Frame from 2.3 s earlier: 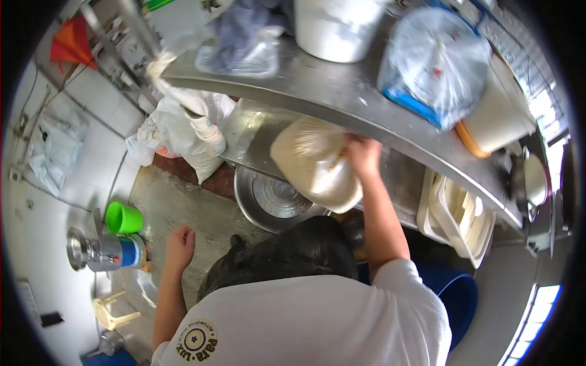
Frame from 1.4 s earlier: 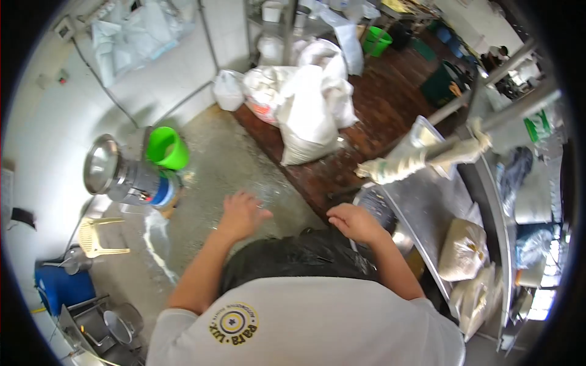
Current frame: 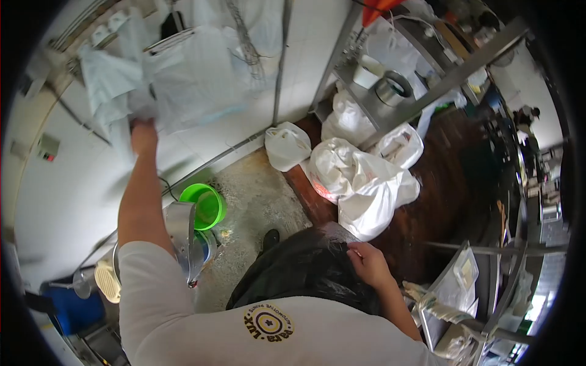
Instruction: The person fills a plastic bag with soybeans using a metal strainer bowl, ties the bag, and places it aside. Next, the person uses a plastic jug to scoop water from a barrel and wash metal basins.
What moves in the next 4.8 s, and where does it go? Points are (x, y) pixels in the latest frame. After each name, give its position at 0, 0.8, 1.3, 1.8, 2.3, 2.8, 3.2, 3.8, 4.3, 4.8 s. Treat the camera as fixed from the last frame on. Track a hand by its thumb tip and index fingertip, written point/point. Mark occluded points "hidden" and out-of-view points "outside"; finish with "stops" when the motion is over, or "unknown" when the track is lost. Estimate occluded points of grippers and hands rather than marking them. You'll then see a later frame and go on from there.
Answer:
white plastic bag: (117, 96) (398, 346) outside outside outside outside outside outside (444, 365) (445, 318)
left hand: (150, 119)/(141, 124) (366, 345)/(367, 340) outside outside outside outside outside (420, 354)/(423, 351) (442, 342)/(439, 339) (442, 318)/(437, 315)
right hand: (351, 254)/(351, 247) (389, 323)/(384, 319) outside outside outside outside outside outside outside (469, 342)/(472, 340)

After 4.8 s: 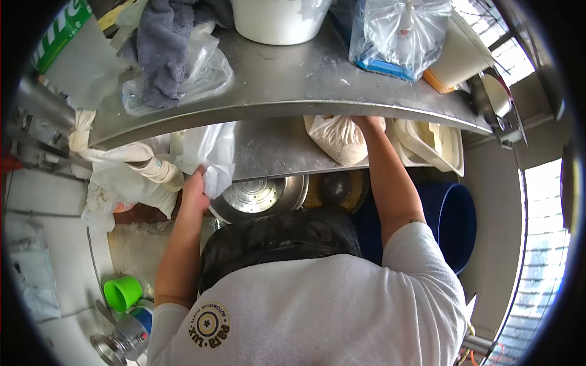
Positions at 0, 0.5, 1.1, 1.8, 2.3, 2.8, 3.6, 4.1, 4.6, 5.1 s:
plastic bag full of soybeans: (337, 138) (334, 139) (227, 165) (255, 199) (239, 188) (243, 183) (241, 178) (243, 154) (270, 160) (277, 160)
white plastic bag: (207, 154) (215, 148) (183, 155) (213, 149) (215, 152) (202, 166) (205, 161) (198, 172) (267, 159) (290, 156)
left hand: (197, 162)/(204, 164) (219, 165)/(197, 145) (186, 164)/(179, 157) (269, 110)/(263, 104) (205, 214)/(201, 216) (248, 220)/(239, 205) (222, 217)/(221, 214) (207, 179)/(214, 175) (247, 151)/(254, 160) (278, 140)/(278, 144)
right hand: (349, 96)/(354, 87) (347, 96)/(347, 86) (216, 149)/(218, 141) (240, 180)/(232, 169) (240, 184)/(235, 169) (228, 152)/(227, 147) (241, 118)/(246, 117) (265, 87)/(263, 83) (307, 128)/(311, 118) (303, 193)/(296, 181)

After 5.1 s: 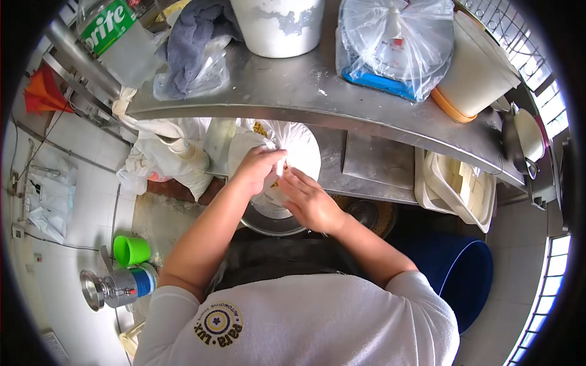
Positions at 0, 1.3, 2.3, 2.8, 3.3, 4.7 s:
plastic bag full of soybeans: (277, 165) (101, 224) (83, 163) (100, 159) (86, 162) hidden
white plastic bag: (279, 160) (133, 226) (106, 173) (121, 170) stops
white plastic bag: hidden (36, 220) hidden hidden hidden (75, 235)
left hand: (282, 147)/(284, 151) (94, 231)/(100, 237) (90, 166)/(92, 170) (101, 166)/(102, 166) (90, 177)/(95, 176) (92, 242)/(91, 245)
right hand: (290, 200)/(285, 186) (134, 200)/(133, 208) (144, 167)/(149, 170) (128, 195)/(133, 199) (111, 199)/(119, 199) (95, 217)/(99, 216)

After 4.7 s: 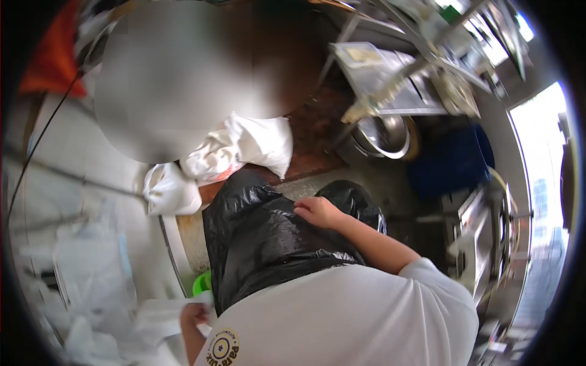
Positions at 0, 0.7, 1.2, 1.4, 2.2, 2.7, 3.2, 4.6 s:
white plastic bag: (169, 316) (415, 204) (461, 232) (466, 225) (491, 150) (486, 150) (477, 156) (476, 134)
left hand: (201, 304)/(204, 309) (365, 231)/(367, 229) (397, 215)/(392, 216) (414, 194)/(404, 193) (464, 130)/(460, 125) (460, 135)/(455, 143) (448, 150)/(446, 152) (442, 125)/(445, 116)
right hand: (297, 211)/(298, 207) (379, 200)/(375, 201) (444, 222)/(438, 221) (443, 239)/(437, 230) (469, 179)/(462, 177) (469, 167)/(464, 164) (469, 165)/(462, 163) (473, 150)/(466, 151)

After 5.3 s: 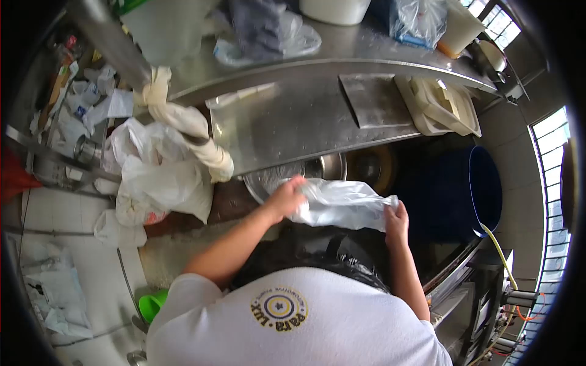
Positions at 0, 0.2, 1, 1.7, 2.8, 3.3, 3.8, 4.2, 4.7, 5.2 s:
white plastic bag: (343, 204) (339, 201) (324, 174) (313, 100) (300, 101) stops
metal strainer bowl: (366, 167) (366, 167) hidden hidden (360, 171) (368, 166) (370, 160) (354, 173) (350, 168) (368, 175)
left hand: (307, 196)/(310, 189) (287, 179)/(284, 171) (277, 161)/(278, 152) (270, 111)/(261, 112) (339, 150)/(342, 123) (334, 147)/(334, 121) (336, 147)/(330, 121) (333, 149)/(328, 121) (331, 149)/(331, 121) (332, 143)/(331, 118)
right hand: (385, 207)/(386, 202) (392, 207)/(389, 196) (371, 182)/(371, 173) (376, 116)/(391, 105) (355, 181)/(355, 181) (379, 175)/(388, 170) (379, 164)/(383, 155) (370, 182)/(373, 181) (359, 181)/(360, 181) (380, 192)/(381, 188)

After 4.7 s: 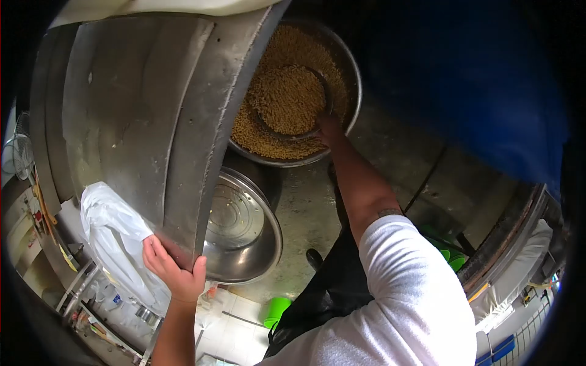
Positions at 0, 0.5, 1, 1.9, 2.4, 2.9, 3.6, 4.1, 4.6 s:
white plastic bag: (117, 242) (117, 242) (162, 258) (106, 249) stops
metal strainer bowl: (289, 102) (312, 141) (278, 279) (166, 321) (100, 331) (393, 163) (340, 78) (310, 101) (300, 94)
left hand: (204, 256)/(153, 237) (192, 267)/(145, 256) (118, 308)/(97, 296) (142, 343)/(145, 332) (151, 341)/(157, 329) (225, 252)/(166, 226) (249, 228)/(199, 199) (250, 228)/(196, 201) (248, 229)/(203, 201)
right hand: (315, 116)/(317, 111) (355, 175)/(352, 152) (360, 315)/(350, 279) (101, 301)/(86, 282) unknown

